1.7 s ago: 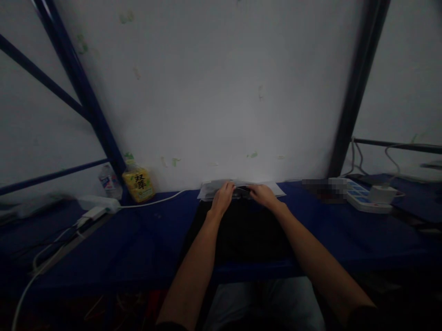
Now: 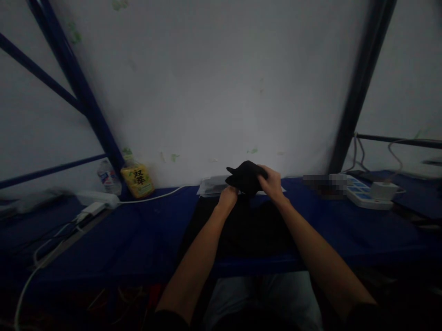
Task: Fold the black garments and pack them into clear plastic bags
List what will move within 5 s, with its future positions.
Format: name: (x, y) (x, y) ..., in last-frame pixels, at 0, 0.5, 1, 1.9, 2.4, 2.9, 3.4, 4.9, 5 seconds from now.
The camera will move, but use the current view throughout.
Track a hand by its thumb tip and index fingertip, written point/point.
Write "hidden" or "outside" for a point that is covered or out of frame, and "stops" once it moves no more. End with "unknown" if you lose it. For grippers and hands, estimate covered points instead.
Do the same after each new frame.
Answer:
black garment: (247, 177) (259, 177) (222, 201) (219, 226) (217, 225) (222, 223) (223, 219) (236, 219) (236, 219)
clear plastic bag: (238, 191) (248, 187) (262, 185) stops
left hand: (237, 190)/(242, 186) (249, 189)/(247, 187) (216, 183)/(226, 192) (196, 232)/(197, 212) (208, 257)/(214, 237) (204, 256)/(213, 237) (199, 218)/(204, 219) (232, 186)/(235, 184) (232, 189)/(237, 184)
right hand: (259, 174)/(254, 167) (269, 169)/(268, 170) (244, 202)/(232, 209) (265, 225)/(257, 225) (235, 245)/(226, 239) (287, 220)/(284, 217) (251, 211)/(243, 211) (242, 189)/(238, 180) (243, 190)/(239, 182)

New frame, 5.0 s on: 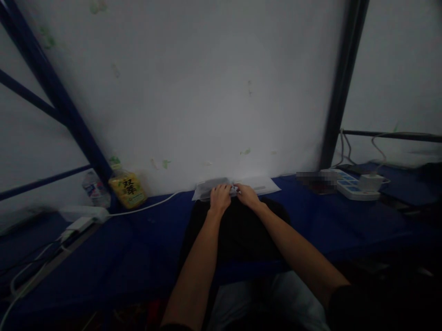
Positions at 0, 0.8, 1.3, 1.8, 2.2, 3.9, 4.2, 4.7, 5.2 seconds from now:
black garment: (218, 185) (222, 190) (233, 181) (238, 186) (239, 189) (240, 183) (245, 170) (211, 217) (219, 224)
clear plastic bag: (217, 186) (219, 190) (232, 182) (234, 187) (234, 186) (224, 192) (256, 187) stops
left hand: (227, 192)/(232, 187) (236, 190)/(236, 188) (221, 184)/(220, 183) (229, 185)/(230, 185) (234, 187)/(234, 186) (230, 182)/(229, 180) (228, 177)/(237, 200) unknown
right hand: (239, 193)/(234, 185) (238, 189)/(234, 189) (253, 178)/(250, 174) (249, 179)/(243, 175) (242, 188)/(237, 183) (247, 172)/(246, 173) (252, 164)/(248, 162) (222, 210)/(209, 206) (254, 222)/(246, 222)

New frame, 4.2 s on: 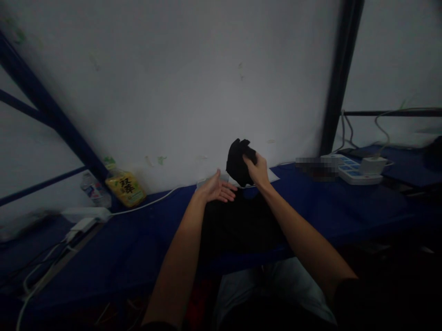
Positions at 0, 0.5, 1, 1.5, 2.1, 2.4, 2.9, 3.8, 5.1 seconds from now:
black garment: (240, 162) (206, 212) (215, 219) (211, 218) (215, 218) (212, 216) (220, 213) (230, 218) (230, 218)
right hand: (246, 156)/(243, 153) (216, 205)/(201, 202) (250, 214)/(242, 214) (220, 243)/(217, 235) (274, 207)/(264, 200) (239, 204)/(228, 198) (241, 204)/(238, 202) (233, 187)/(238, 188) (233, 182)/(231, 182)

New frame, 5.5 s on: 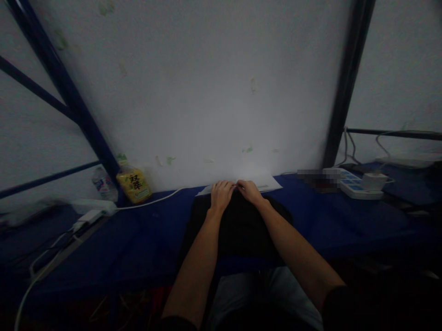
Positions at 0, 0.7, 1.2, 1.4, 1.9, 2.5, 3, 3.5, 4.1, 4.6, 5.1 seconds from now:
black garment: (224, 187) (229, 182) (232, 183) (230, 184) (233, 190) (231, 180) (235, 178) (245, 171) (216, 204) (209, 219) (217, 225)
clear plastic bag: (220, 187) (228, 182) (232, 180) (230, 180) (229, 188) (225, 185) (226, 191) (257, 188) stops
left hand: (235, 188)/(234, 187) (216, 182)/(216, 181) (219, 181)/(218, 180) (220, 182)/(220, 180) (227, 190)/(230, 186) (219, 185)/(222, 184) (224, 189)/(225, 185) (228, 177)/(234, 190) (214, 209)/(219, 199) (200, 225)/(206, 209) (188, 250)/(192, 225)
right hand: (238, 187)/(236, 188) (248, 175)/(247, 176) (248, 175)/(246, 170) (238, 181)/(235, 181) (238, 192)/(235, 186) (237, 183)/(228, 175) (241, 170)/(238, 172) (255, 163)/(252, 163) (226, 200)/(223, 188) (229, 215)/(216, 218) (258, 238)/(242, 238)

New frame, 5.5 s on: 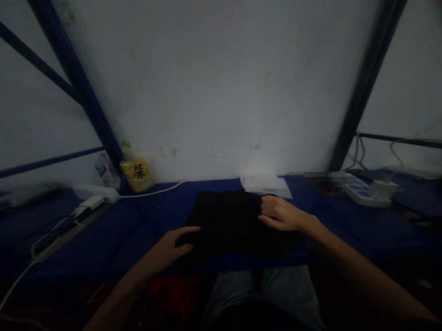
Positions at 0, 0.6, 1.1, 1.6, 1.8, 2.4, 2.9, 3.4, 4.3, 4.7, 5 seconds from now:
black garment: (227, 219) (224, 218) (228, 215) (228, 215) (228, 215) (228, 215) (229, 214) (227, 213) (228, 207) (228, 218) (226, 220)
left hand: (194, 245)/(202, 230) (187, 245)/(193, 240) (207, 193)/(205, 184) (220, 216)/(221, 206) (221, 216)/(221, 206) (216, 201)/(215, 197) (212, 199)/(214, 196) (210, 194)/(213, 192) (209, 190)/(211, 188) (208, 241)/(213, 236) (200, 248)/(207, 239)
right hand: (259, 221)/(266, 227) (265, 241)/(250, 234) (251, 186)/(251, 179) (286, 187)/(295, 179) (288, 185)/(297, 178) (281, 184)/(284, 180) (254, 192)/(251, 191) (248, 194)/(246, 193) (245, 185)/(245, 184) (261, 217)/(255, 218) (276, 218)/(274, 207)

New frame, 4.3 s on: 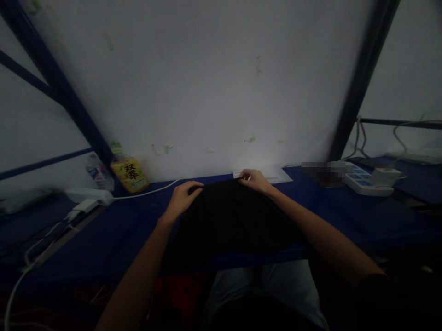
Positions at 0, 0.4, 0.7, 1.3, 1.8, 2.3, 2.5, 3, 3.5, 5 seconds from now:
black garment: (222, 204) (220, 217) (219, 218) (211, 213) (213, 216) (214, 214) (216, 212) (208, 217) (210, 219) (283, 149)
left hand: (202, 189)/(204, 186) (199, 242)/(205, 236) (193, 249)/(199, 239) (241, 242)/(240, 230) (267, 252)/(257, 240) (239, 237)/(240, 230) (233, 239)/(236, 232) (194, 222)/(201, 215) (204, 233)/(205, 218) (257, 180)/(262, 178)
right hand: (240, 180)/(239, 180) (255, 214)/(249, 215) (272, 214)/(270, 203) (274, 200)/(284, 205) (236, 196)/(245, 201) (268, 216)/(247, 215) (269, 217)/(249, 221) (206, 224)/(202, 225) (237, 216)/(215, 219) (290, 151)/(289, 151)

